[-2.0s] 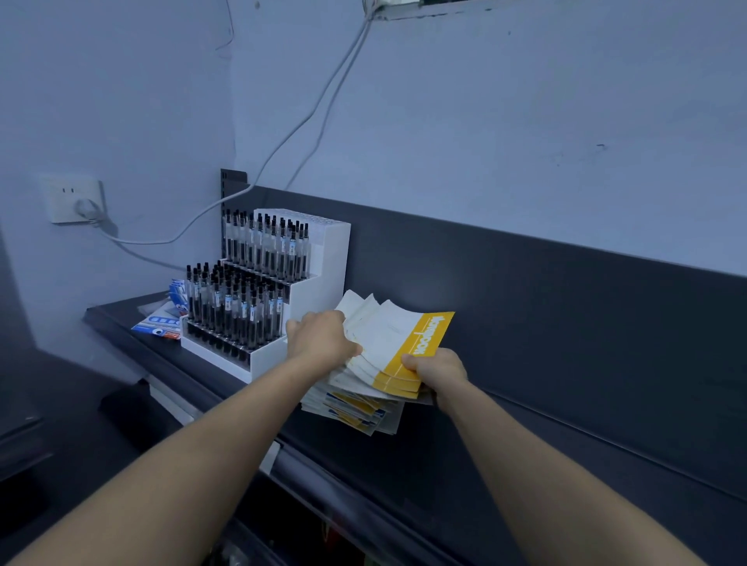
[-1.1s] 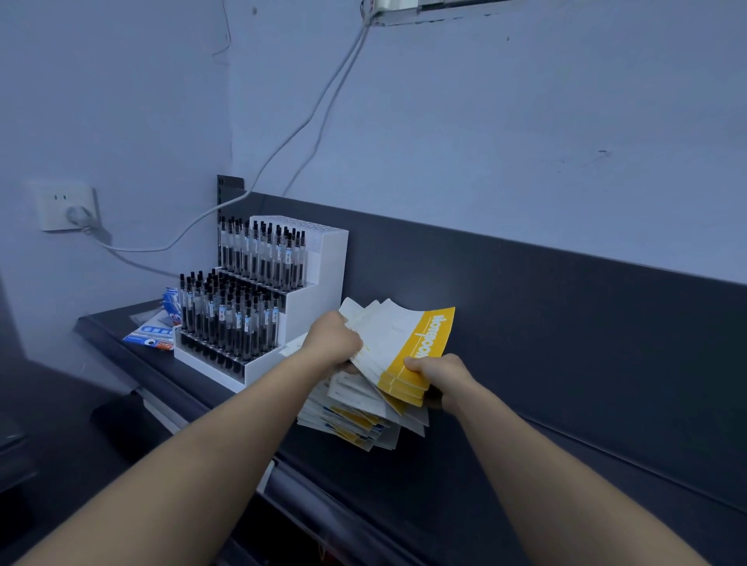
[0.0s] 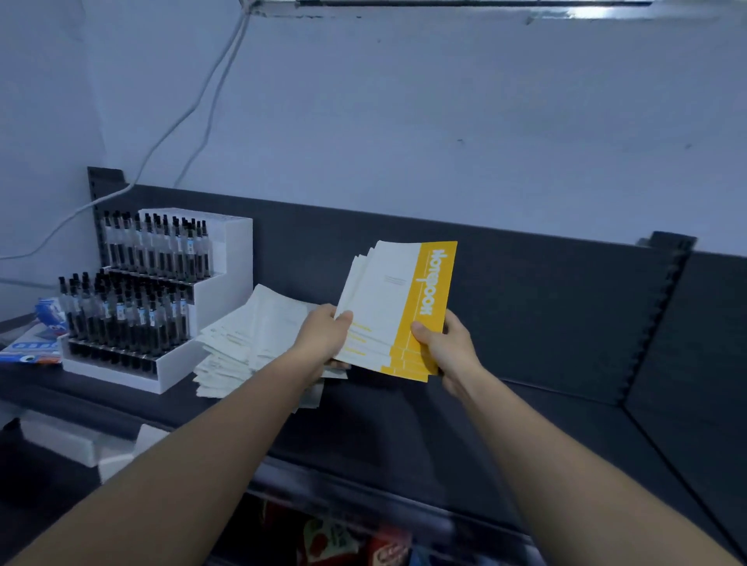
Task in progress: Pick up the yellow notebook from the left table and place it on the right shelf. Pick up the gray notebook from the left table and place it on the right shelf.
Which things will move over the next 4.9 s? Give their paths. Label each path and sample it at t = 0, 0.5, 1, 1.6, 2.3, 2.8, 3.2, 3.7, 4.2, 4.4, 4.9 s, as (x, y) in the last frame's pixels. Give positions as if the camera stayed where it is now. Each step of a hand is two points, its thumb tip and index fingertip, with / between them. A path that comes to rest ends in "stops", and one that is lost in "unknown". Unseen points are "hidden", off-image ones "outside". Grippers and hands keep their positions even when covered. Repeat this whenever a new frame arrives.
bunch of yellow and white notebooks: (394, 308) (586, 352) outside outside outside outside stops
bunch of gray and white notebooks: (266, 329) (266, 329) (266, 329) (266, 329) (266, 329) (266, 329) (266, 329) (266, 329) (266, 329) (266, 329) (280, 342)
left hand: (346, 311)/(352, 323) (514, 353)/(520, 358) outside outside outside outside outside (499, 469)/(474, 442) (314, 401)/(298, 385) (284, 363)/(270, 353) (286, 335)/(251, 330)
right hand: (415, 322)/(422, 309) (625, 374)/(613, 378) outside outside outside outside outside (572, 460)/(547, 414) (391, 402)/(383, 370) (348, 372)/(350, 354) (321, 348)/(331, 344)

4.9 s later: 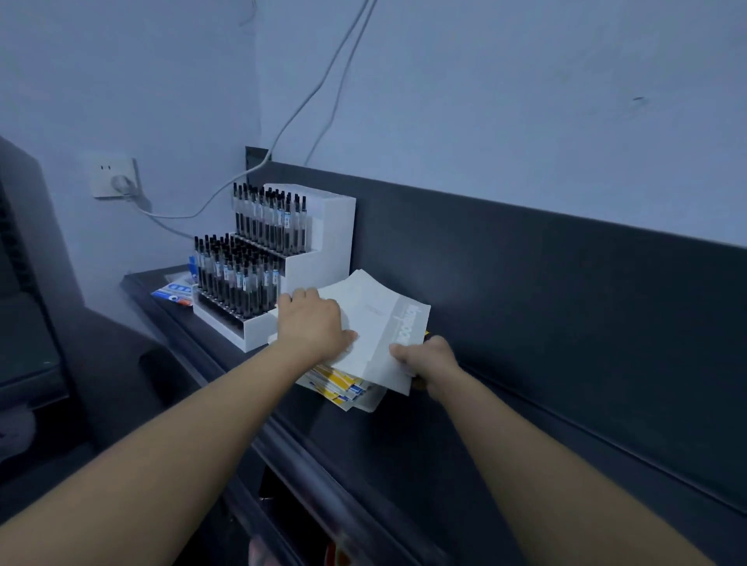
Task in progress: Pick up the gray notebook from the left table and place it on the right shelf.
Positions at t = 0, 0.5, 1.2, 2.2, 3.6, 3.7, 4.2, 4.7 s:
bunch of gray and white notebooks: (364, 329) (366, 327) (380, 319) (513, 390) outside outside outside outside
left hand: (356, 326)/(326, 312) (359, 301)/(338, 322) (350, 293)/(344, 298) (464, 372)/(460, 343) outside outside outside outside
right hand: (391, 349)/(403, 347) (412, 339)/(410, 341) (406, 321)/(412, 339) (549, 423)/(552, 401) unknown

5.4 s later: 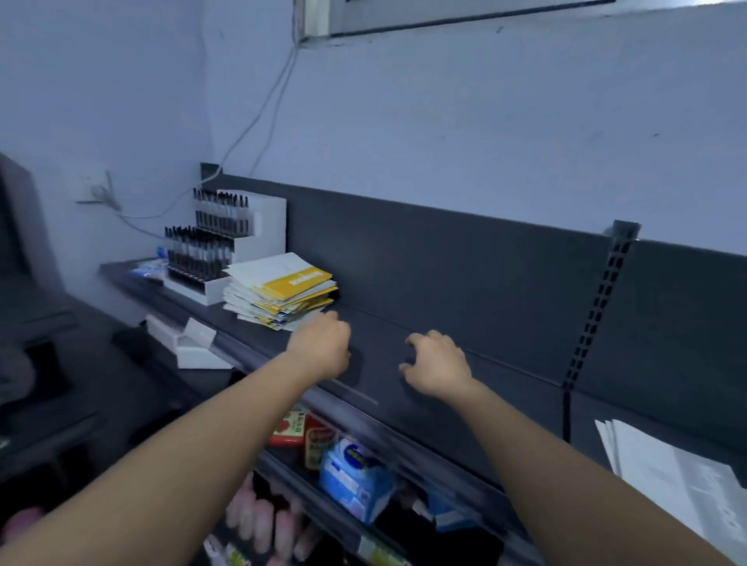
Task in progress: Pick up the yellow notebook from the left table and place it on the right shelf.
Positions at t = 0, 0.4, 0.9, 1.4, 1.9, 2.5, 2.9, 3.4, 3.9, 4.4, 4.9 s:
bunch of yellow and white notebooks: (280, 275) (280, 275) (288, 281) (296, 285) (310, 293) (335, 284) (365, 299) (432, 316) (536, 376) (691, 428) outside
left hand: (348, 348)/(338, 335) (256, 311)/(254, 303) (253, 274)/(245, 271) (277, 281)/(255, 265) (263, 276)/(264, 283) (279, 273)/(279, 275) (299, 295)/(304, 291) (363, 310)/(359, 303) (475, 350)/(471, 357) (632, 422)/(628, 402) outside
right hand: (400, 360)/(408, 337) (305, 323)/(316, 310) (287, 290)/(298, 282) (297, 285)/(312, 279) (310, 296)/(319, 296) (338, 290)/(334, 290) (364, 305)/(360, 302) (442, 339)/(435, 334) (571, 404)/(566, 399) outside outside

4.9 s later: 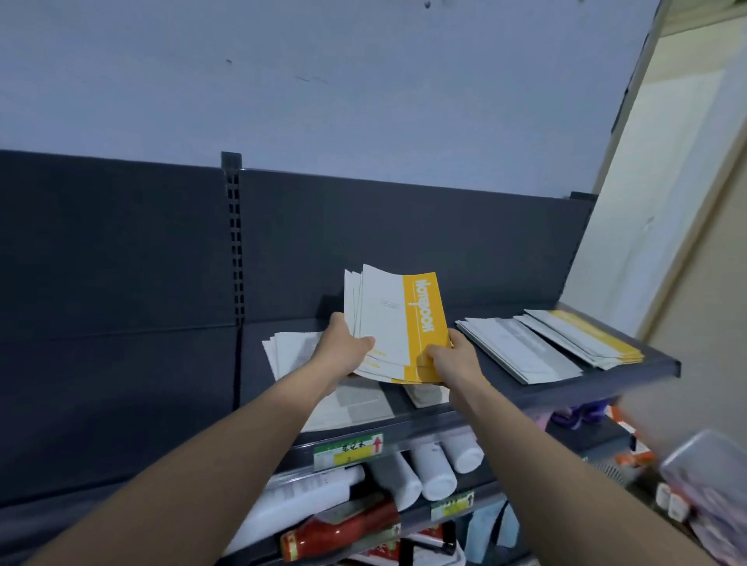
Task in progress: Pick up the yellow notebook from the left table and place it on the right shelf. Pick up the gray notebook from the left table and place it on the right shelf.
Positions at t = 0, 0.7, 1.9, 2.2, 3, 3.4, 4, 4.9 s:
bunch of yellow and white notebooks: (396, 326) (431, 354) (420, 352) stops
left hand: (367, 337)/(353, 325) (413, 358)/(402, 362) (139, 407)/(115, 396) outside outside outside outside outside
right hand: (432, 356)/(424, 340) (467, 358)/(460, 354) (235, 379)/(226, 344) (5, 433)/(9, 385) outside outside outside outside

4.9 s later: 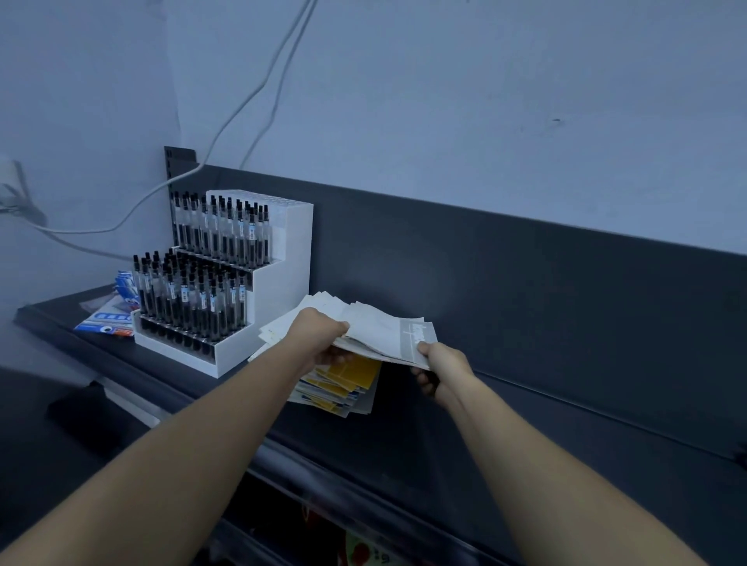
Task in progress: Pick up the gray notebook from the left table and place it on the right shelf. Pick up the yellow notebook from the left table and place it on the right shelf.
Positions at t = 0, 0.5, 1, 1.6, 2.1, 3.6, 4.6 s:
bunch of gray and white notebooks: (379, 333) (422, 343) (516, 370) outside outside outside outside
left hand: (346, 325)/(341, 331) (376, 319)/(358, 347) (437, 371)/(455, 385) outside outside outside (311, 393)/(300, 380)
right hand: (420, 352)/(415, 354) (459, 350)/(454, 356) (573, 408)/(567, 406) outside outside outside (379, 410)/(387, 390)

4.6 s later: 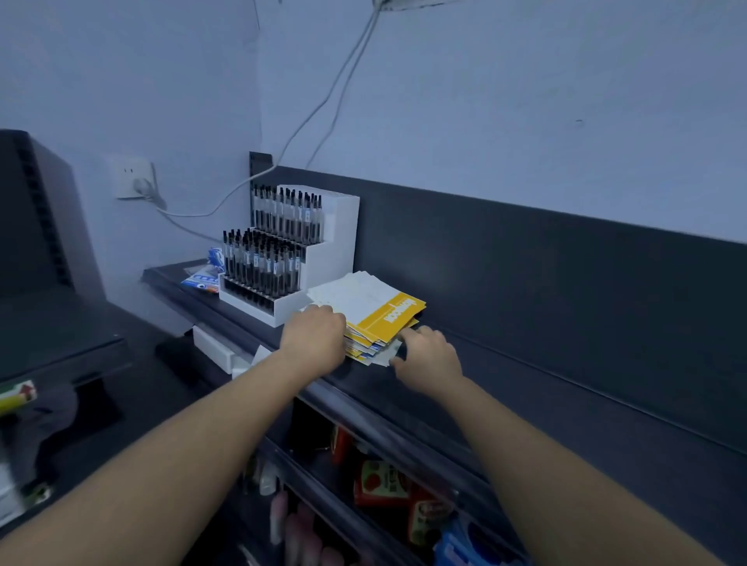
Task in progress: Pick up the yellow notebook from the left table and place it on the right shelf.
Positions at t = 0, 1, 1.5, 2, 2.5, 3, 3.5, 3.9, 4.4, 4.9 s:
bunch of yellow and white notebooks: (368, 306) (374, 307) (398, 319) (422, 293) (445, 304) (517, 351) outside outside hidden hidden
left hand: (339, 333)/(333, 324) (349, 293)/(336, 298) (360, 303)/(351, 311) (385, 298)/(384, 298) (404, 284)/(409, 290) (466, 336)/(477, 340) (671, 406)/(683, 416) outside outside unknown
right hand: (392, 354)/(402, 343) (387, 320)/(409, 327) (410, 337)/(424, 333) (438, 312)/(448, 307) (475, 317)/(479, 315) (543, 371)/(550, 368) outside outside unknown

